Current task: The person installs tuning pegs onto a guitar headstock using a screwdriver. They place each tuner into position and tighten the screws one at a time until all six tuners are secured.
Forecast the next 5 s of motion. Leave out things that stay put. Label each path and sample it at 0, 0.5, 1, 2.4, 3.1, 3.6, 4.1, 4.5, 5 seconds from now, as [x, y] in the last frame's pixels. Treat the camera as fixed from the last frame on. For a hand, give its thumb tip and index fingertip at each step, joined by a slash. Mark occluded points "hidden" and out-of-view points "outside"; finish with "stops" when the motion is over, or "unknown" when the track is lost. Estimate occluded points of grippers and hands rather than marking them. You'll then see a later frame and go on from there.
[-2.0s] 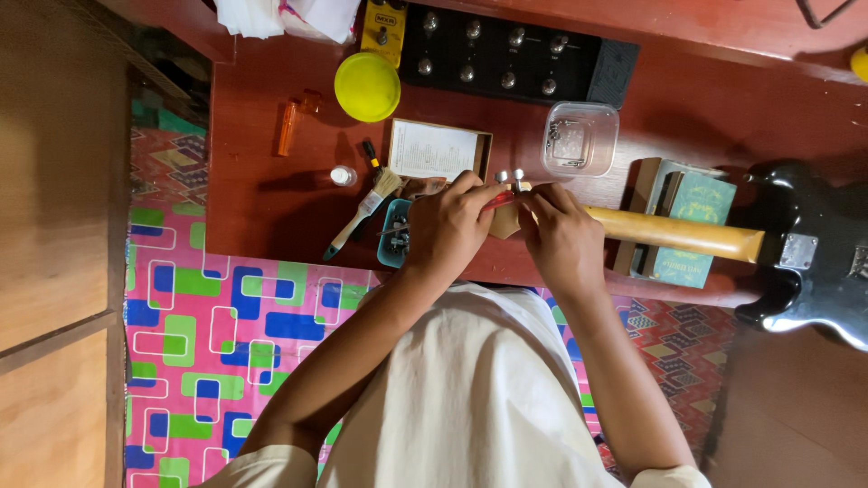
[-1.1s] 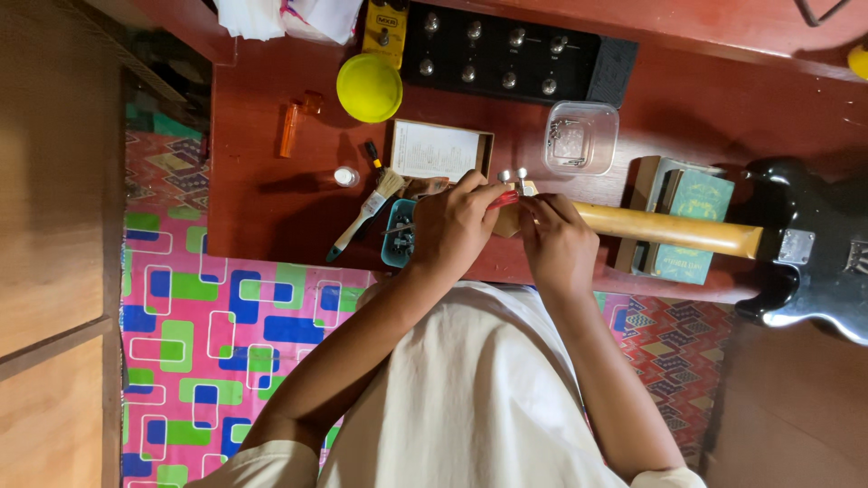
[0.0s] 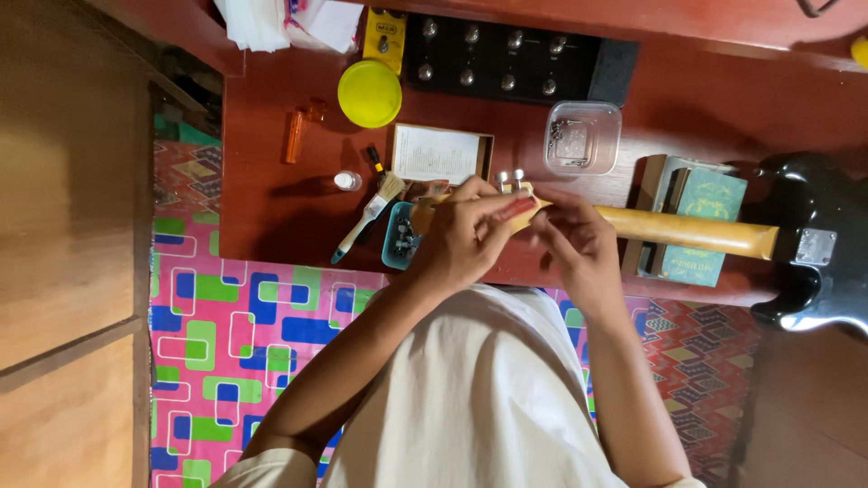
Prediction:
red-handled screwdriver: [513, 210] [604, 231] [613, 203] [599, 197] [581, 203] [583, 207] [575, 206] [579, 198] [599, 194]
left hand: [505, 219]/[525, 196] [526, 219]/[539, 209] [511, 202]/[521, 199] [510, 204]/[516, 195] [500, 204]/[521, 189] [591, 226]/[594, 193] [594, 217]/[600, 187] [605, 215]/[606, 181] [587, 206]/[592, 177]
right hand: [534, 224]/[534, 192] [603, 228]/[592, 230] [629, 200]/[614, 200] [610, 193]/[602, 196] [572, 205]/[579, 197] [564, 213]/[582, 223] [570, 206]/[582, 204] [562, 207]/[582, 195] [625, 193]/[627, 190]

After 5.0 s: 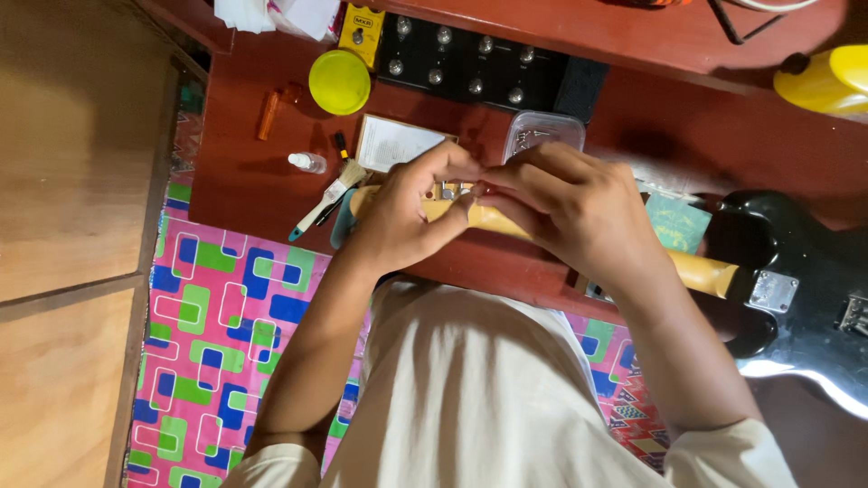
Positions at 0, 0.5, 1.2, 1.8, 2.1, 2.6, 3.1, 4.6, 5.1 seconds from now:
red-handled screwdriver: [479, 188] [498, 192] [458, 176] [467, 176] [473, 189] [481, 209] hidden [338, 134] [306, 219]
left hand: [473, 201]/[482, 173] [484, 207]/[482, 167] [447, 184]/[479, 177] [464, 185]/[483, 180] [471, 197]/[481, 172] [472, 213]/[482, 198] [472, 209]/[462, 205] [365, 148]/[362, 142] [313, 229]/[320, 234]
right hand: [496, 189]/[497, 186] [479, 193]/[506, 191] [445, 176]/[457, 166] [465, 193]/[470, 173] [466, 187]/[499, 174] [456, 206]/[501, 198] [464, 207]/[485, 192] [520, 137]/[512, 141] [372, 239]/[365, 232]

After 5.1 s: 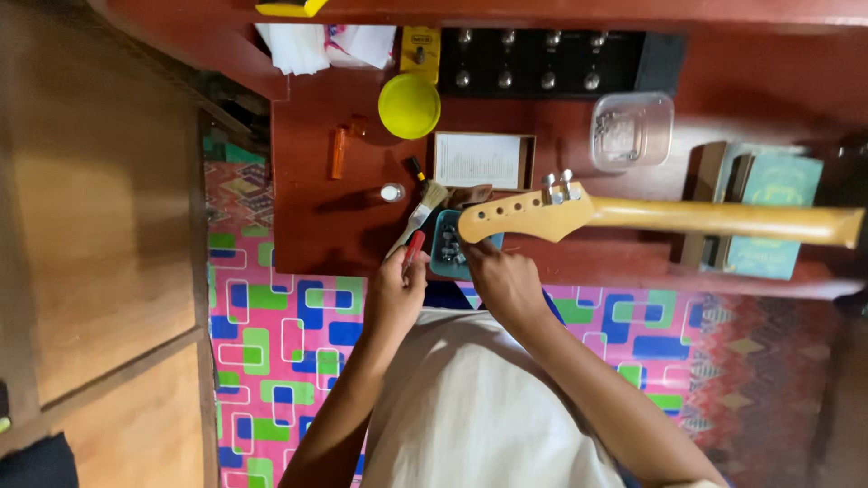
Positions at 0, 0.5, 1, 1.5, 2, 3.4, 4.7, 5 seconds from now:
red-handled screwdriver: [412, 251] [420, 267] [399, 271] [415, 274] [481, 270] [511, 219] stops
chrome tuning peg: hidden hidden [456, 256] [453, 273] [526, 270] [532, 195] stops
left hand: [422, 259]/[427, 263] [427, 274]/[426, 279] [415, 284]/[414, 287] [435, 281]/[437, 278] [517, 283]/[517, 252] [535, 212]/[519, 205] stops
right hand: [476, 258]/[467, 251] [482, 252]/[472, 259] [462, 266]/[463, 263] [448, 289]/[455, 268] [541, 261]/[534, 236] [536, 188]/[527, 182] stops

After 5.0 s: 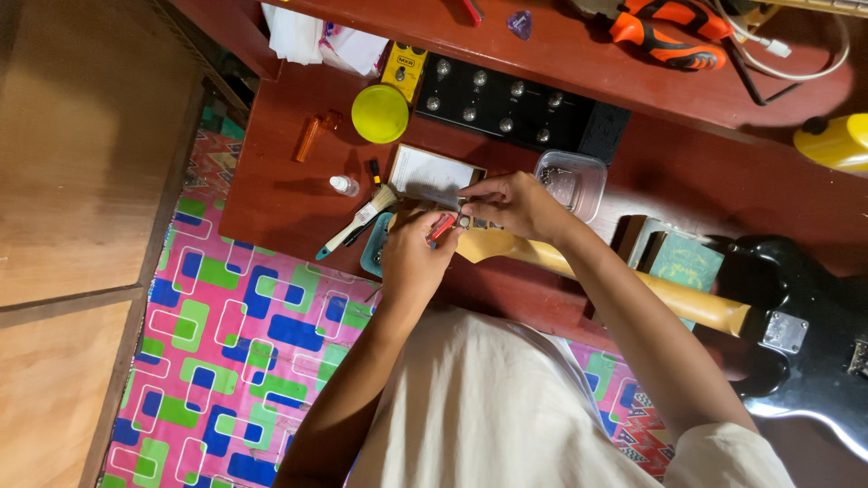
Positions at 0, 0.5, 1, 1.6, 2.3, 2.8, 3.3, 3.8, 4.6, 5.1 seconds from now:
red-handled screwdriver: [438, 229] [439, 229] [438, 229] [439, 229] [439, 233] [354, 256] [351, 259] [350, 257] [339, 271] [416, 263]
tiny metal screw: hidden hidden hidden hidden hidden hidden hidden hidden [376, 276] [451, 268]
left hand: [459, 232]/[450, 220] [460, 231]/[448, 221] [461, 231]/[447, 221] [460, 230]/[448, 219] [464, 235]/[451, 221] [368, 253]/[370, 243] [363, 261]/[360, 247] [363, 260]/[364, 249] [367, 276]/[371, 269] [447, 269]/[446, 267]
right hand: [464, 212]/[460, 199] [466, 215]/[461, 204] [465, 213]/[459, 202] [464, 214]/[461, 203] [486, 203]/[485, 186] [428, 301]/[425, 291] [420, 267]/[412, 261] [424, 254]/[412, 258] [383, 284]/[408, 282] [460, 275]/[464, 275]

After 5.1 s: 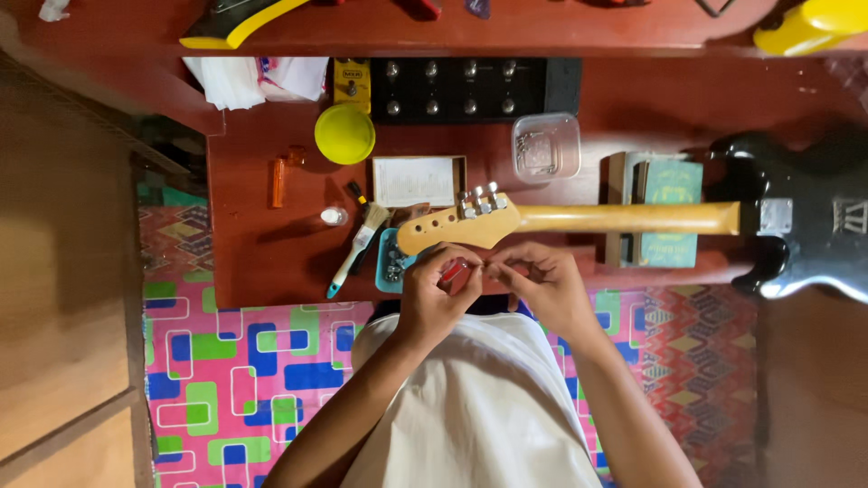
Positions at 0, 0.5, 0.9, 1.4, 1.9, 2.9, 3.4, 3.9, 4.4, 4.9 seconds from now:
red-handled screwdriver: [450, 272] [484, 265] [455, 239] [458, 231] [456, 229] [455, 229] [455, 228] [456, 227] [507, 246] [596, 230]
tiny metal screw: [484, 266] [516, 251] hidden hidden hidden hidden hidden hidden hidden hidden
left hand: [481, 268]/[481, 267] [513, 257]/[508, 251] [459, 235]/[466, 221] [459, 232]/[472, 214] [461, 230]/[470, 212] [455, 227]/[467, 212] [459, 229]/[469, 211] [463, 228]/[471, 209] [524, 248]/[544, 239] [480, 226]/[489, 217]
right hand: [493, 269]/[497, 268] [528, 261]/[528, 250] [500, 225]/[498, 219] [488, 227]/[487, 222] [483, 230]/[489, 227] [480, 226]/[482, 226] [481, 227]/[480, 219] [484, 228]/[483, 218] [499, 283]/[507, 242] [588, 221]/[567, 222]

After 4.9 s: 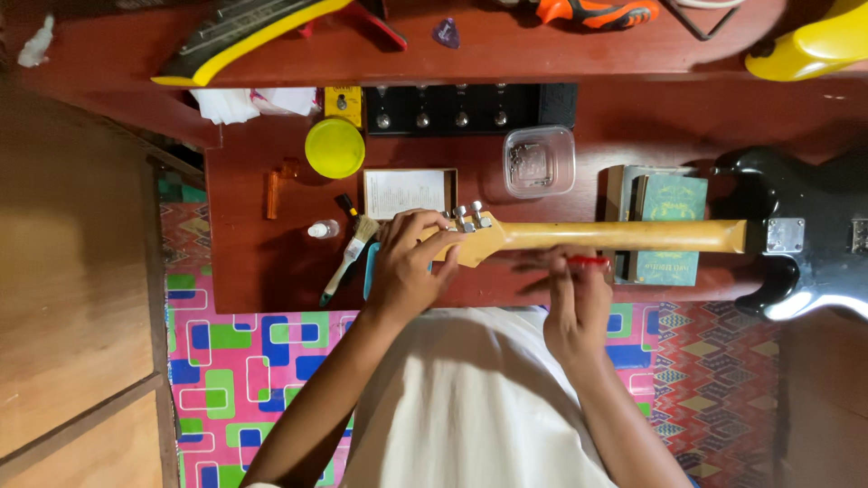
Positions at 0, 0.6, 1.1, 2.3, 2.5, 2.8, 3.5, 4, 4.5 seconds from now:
red-handled screwdriver: [562, 260] [534, 229] [528, 230] [514, 227] [510, 232] [513, 243] [501, 233] [497, 238] [484, 235]
left hand: [453, 247]/[461, 239] [452, 237]/[457, 231] [451, 237]/[455, 230] [452, 243]/[456, 232] [447, 243]/[453, 233] [447, 240]/[453, 229] [451, 237]/[454, 227] [511, 245]/[510, 226] [498, 248]/[505, 224]
right hand: [552, 252]/[535, 250] [537, 226]/[524, 228] [530, 226]/[518, 230] [500, 227]/[499, 231] [491, 232]/[496, 237] [491, 243]/[493, 243] [480, 237]/[488, 240] [490, 252]/[492, 257] [489, 242]/[493, 238]

